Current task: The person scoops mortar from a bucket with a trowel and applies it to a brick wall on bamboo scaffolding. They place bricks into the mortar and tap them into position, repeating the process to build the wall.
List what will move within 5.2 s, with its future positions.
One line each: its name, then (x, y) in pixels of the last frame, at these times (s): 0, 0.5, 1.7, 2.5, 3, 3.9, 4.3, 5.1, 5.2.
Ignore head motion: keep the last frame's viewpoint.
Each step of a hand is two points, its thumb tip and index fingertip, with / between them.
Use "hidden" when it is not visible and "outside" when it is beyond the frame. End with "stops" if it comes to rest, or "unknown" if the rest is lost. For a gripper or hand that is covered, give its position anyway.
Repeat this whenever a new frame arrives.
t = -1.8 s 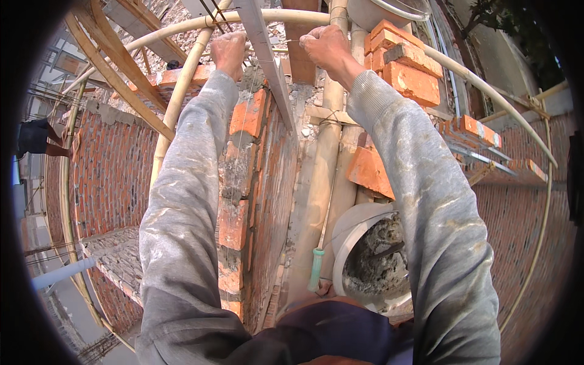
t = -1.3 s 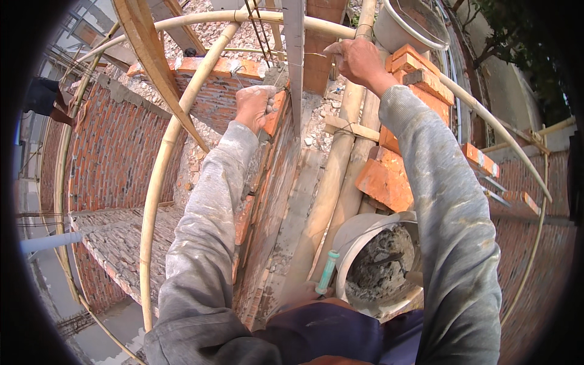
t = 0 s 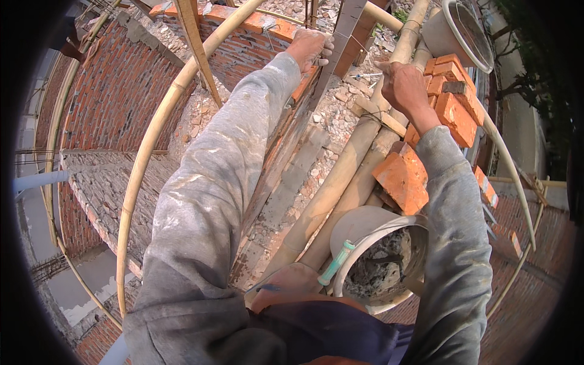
thin mason's string line: (351, 39) (341, 58) (333, 43) (340, 35) (340, 36) (333, 38) (326, 38) (321, 29) (320, 25)
left hand: (333, 41)/(333, 42) (325, 46)/(325, 48) (330, 53)/(332, 48) (341, 7)/(338, 9) (349, 9)/(350, 11) (331, 9)/(329, 7) (332, 42)/(338, 29) (321, 12)/(327, 11) (319, 6)/(324, 6)
right hand: (390, 77)/(378, 66) (383, 71)/(376, 63) (336, 72)/(329, 54) (401, 69)/(403, 57) (370, 55)/(377, 35) (348, 57)/(349, 59) (332, 35)/(334, 41) (324, 28)/(315, 17) (322, 24)/(316, 11)

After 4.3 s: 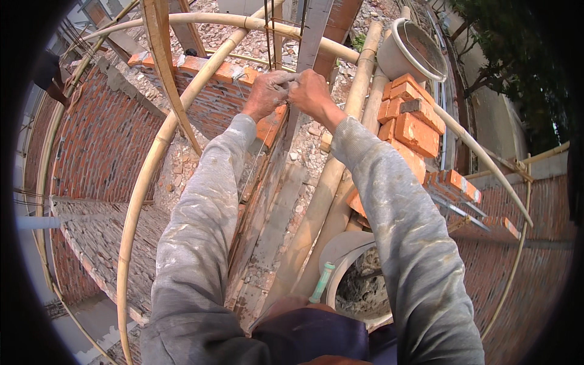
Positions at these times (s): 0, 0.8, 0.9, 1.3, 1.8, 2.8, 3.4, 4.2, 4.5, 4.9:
thin mason's string line: (288, 86) (283, 79) (281, 75) (286, 67) (280, 75) (301, 67) (301, 69) (302, 76) stops
left hand: (294, 89)/(298, 76) (281, 62)/(287, 60) (279, 57)/(284, 55) (289, 40)/(291, 40) (286, 55)/(285, 53) (306, 52)/(306, 55) (296, 54)/(303, 51) (306, 74)/(303, 56) stops
right hand: (293, 83)/(295, 88) (285, 78)/(277, 67) (283, 75)/(277, 62) (291, 75)/(287, 58) (289, 91)/(287, 87) (318, 69)/(316, 60) (311, 68)/(320, 66) (307, 83)/(303, 78) (312, 89)/(302, 78) (315, 87)/(306, 77)

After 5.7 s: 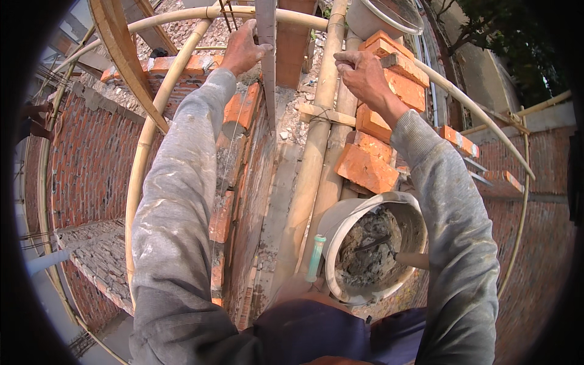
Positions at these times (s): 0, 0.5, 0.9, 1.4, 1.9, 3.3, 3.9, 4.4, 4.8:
white mortar bucket with green handle: (370, 248) (370, 248) (370, 248) (370, 248) (375, 256) (378, 264) (375, 245) (367, 257) (367, 256)
trowel with wooden handle: (392, 251) (392, 251) (397, 253) (413, 248) (407, 246) (380, 252) (431, 226) (385, 249) (381, 263)
thin mason's string line: (265, 50) (230, 146) (230, 146) hidden hidden hidden hidden hidden hidden
left hand: (270, 45)/(264, 28) (258, 43)/(245, 20) (302, 208)/(304, 196) (283, 250)/(286, 236) (342, 242)/(335, 208) (355, 238)/(353, 230) (401, 206)/(395, 193) (377, 217)/(386, 206) (378, 214)/(385, 202)
right hand: (341, 65)/(336, 56) (432, 234)/(435, 210) (419, 268)/(427, 263) (420, 263)/(421, 257) (435, 279)/(444, 279) (380, 274)/(392, 277) (441, 263)/(444, 253) (393, 263)/(400, 261) (399, 289)/(404, 286)

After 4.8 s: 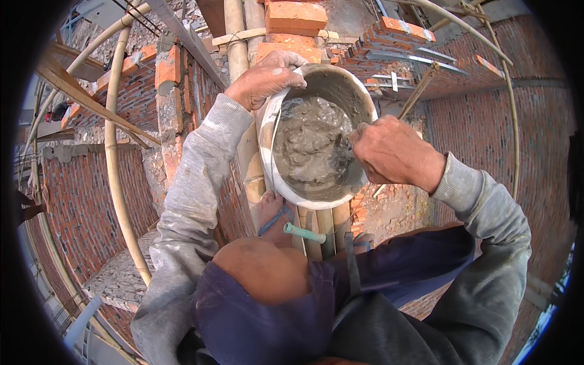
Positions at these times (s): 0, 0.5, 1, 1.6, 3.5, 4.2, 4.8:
white mortar bucket with green handle: (319, 137) (314, 146) (308, 152) (311, 156) (312, 157) (303, 151) (305, 154)
trowel with wooden handle: (347, 146) (356, 130) (336, 154) (327, 176) (331, 141) (312, 204) (355, 178)
left hand: (303, 84)/(311, 75) (271, 126)/(279, 97) (259, 154)/(249, 127) (267, 140)/(248, 127) (266, 116)/(251, 130) (248, 114)/(242, 120) (254, 113)/(247, 121)
right hand: (369, 158)/(373, 153) (408, 186)/(396, 150) (348, 179)/(346, 174) (351, 235)/(355, 228) (361, 152)/(356, 150) (304, 210)/(309, 216) (349, 223)/(357, 226)

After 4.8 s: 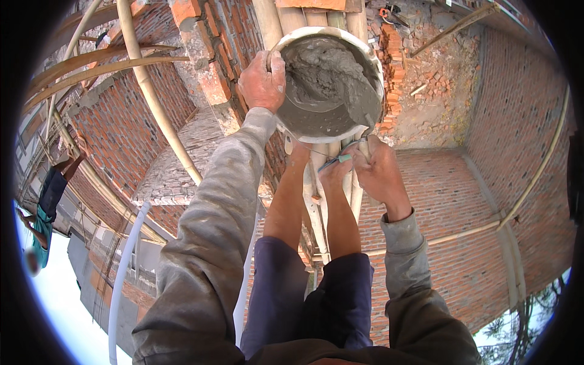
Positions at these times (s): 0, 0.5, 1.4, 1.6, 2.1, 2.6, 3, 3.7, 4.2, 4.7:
white mortar bucket with green handle: (324, 86) (324, 85) (300, 78) (294, 77) (273, 73) (259, 63) (251, 58) (256, 57) (252, 55) (248, 53)
trowel with wooden handle: (363, 114) (342, 106) (339, 116) stops
left hand: (277, 55)/(272, 57) (278, 53)/(270, 59) (257, 46)/(250, 48) (250, 47)/(245, 45) (226, 49)/(227, 43) (219, 42)/(216, 36) (210, 40)/(204, 31) (219, 35)/(217, 35) (212, 34)/(208, 31) (213, 32)/(211, 27)
right hand: (350, 151)/(356, 153) (343, 157)/(344, 147) (383, 123)/(384, 125) (376, 114)/(379, 116) (362, 92)/(366, 93) (360, 85)/(359, 87) (353, 98)/(352, 99) (353, 108)/(351, 109) (355, 113)/(355, 116) (367, 127)/(367, 131)

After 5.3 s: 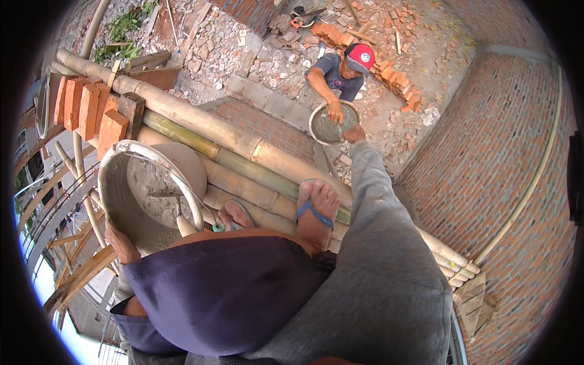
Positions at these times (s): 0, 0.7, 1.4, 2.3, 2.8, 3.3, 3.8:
white mortar bucket with green handle: (152, 199) (165, 186) (155, 194) (99, 242) (139, 358) outside (137, 354)
white mortar bucket with string-tied handle: (333, 123) (336, 121) (325, 140) (231, 335) (117, 295) (96, 248) (100, 239)
trowel with wooden handle: (179, 210) (179, 210) (179, 210) (179, 210) (194, 343) (223, 363) (202, 347)
left hand: (107, 220)/(112, 211) (126, 207)/(126, 190) (152, 227)/(125, 219) (121, 283)/(135, 284) outside outside outside
right hand: (342, 134)/(350, 129) (348, 131)/(350, 133) (417, 182)/(427, 211) outside outside (114, 300)/(115, 293) (116, 287)/(117, 275)

